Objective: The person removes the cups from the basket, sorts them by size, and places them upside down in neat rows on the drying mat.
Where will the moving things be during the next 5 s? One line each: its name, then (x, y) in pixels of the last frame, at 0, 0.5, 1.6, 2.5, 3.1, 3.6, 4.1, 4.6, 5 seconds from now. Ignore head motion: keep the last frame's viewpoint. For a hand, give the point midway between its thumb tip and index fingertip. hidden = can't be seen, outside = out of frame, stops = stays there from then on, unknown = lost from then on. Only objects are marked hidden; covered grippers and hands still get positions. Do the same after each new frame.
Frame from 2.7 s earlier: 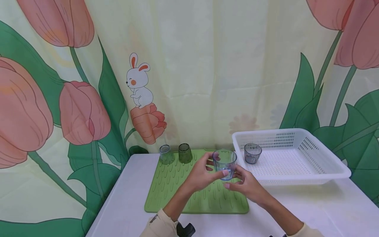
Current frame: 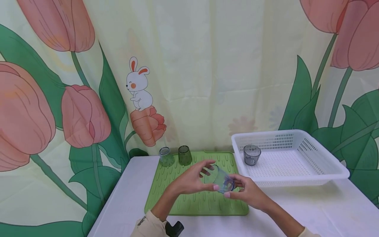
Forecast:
left hand: (220, 175) (216, 177) (213, 174) (214, 174) (215, 177) (216, 179) (217, 180) stops
right hand: (229, 187) (228, 184) (227, 178) (226, 172) (225, 172) (223, 172) (221, 172) (218, 172) (216, 172)

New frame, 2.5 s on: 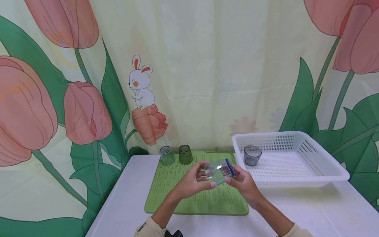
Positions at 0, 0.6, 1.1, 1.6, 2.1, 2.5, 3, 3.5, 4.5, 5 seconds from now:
clear blue-tinted glass cup: (219, 172) (218, 173) (217, 173) (217, 173) (216, 175) (214, 175) (214, 173) (213, 167) (209, 160) (206, 158)
left hand: (215, 173) (217, 176) (217, 178) (218, 180) (218, 181) (217, 182) (214, 181) (200, 183) (174, 191) (165, 193)
right hand: (227, 172) (226, 171) (224, 171) (222, 171) (220, 171) (217, 172) (215, 171) (215, 164) (211, 158) (208, 156)

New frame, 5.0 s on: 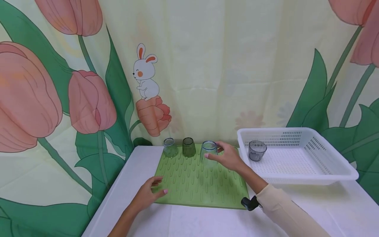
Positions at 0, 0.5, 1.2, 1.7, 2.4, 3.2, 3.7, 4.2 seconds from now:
clear blue-tinted glass cup: (209, 153) (209, 149) stops
left hand: (167, 185) (158, 189) (156, 194) stops

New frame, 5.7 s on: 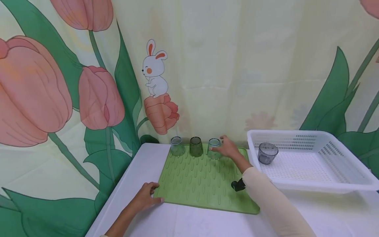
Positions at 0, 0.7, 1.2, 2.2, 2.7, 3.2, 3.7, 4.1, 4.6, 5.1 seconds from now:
smoky gray glass cup: (267, 153) (267, 153) (267, 153) (267, 153) (268, 154) (269, 154) (268, 153) (269, 153) (269, 144) (258, 146)
left hand: (162, 194) (162, 194) (162, 194) (166, 188) (184, 179) (205, 173) (219, 171) (222, 170) (224, 167) (225, 163)
right hand: (218, 143) (227, 140) (247, 138) (276, 147) (272, 153) (270, 155) (270, 153) (272, 151) (271, 142) (261, 144)

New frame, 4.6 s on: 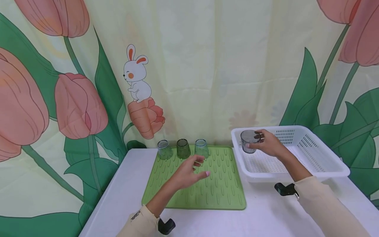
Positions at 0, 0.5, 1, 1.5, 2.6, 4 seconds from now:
smoky gray glass cup: (250, 142) (239, 144) (232, 154) (227, 166) (222, 177) (221, 181)
left hand: (210, 166) (211, 162) (215, 160) (220, 165) (222, 175) (223, 178)
right hand: (253, 139) (244, 141) (237, 151) (232, 164) (227, 174) (226, 177)

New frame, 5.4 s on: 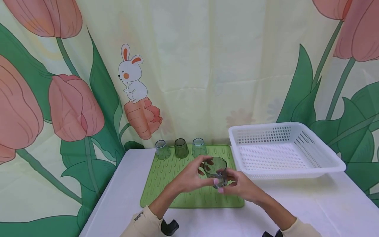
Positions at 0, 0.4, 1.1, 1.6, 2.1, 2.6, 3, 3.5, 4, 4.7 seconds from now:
left hand: (218, 169) (217, 170) (216, 174) (215, 174) (214, 176) (213, 177) (213, 179) (213, 178) stops
right hand: (220, 182) (220, 183) (223, 184) (225, 181) (227, 179) (225, 176) (224, 176) (224, 174) (225, 172) (223, 174)

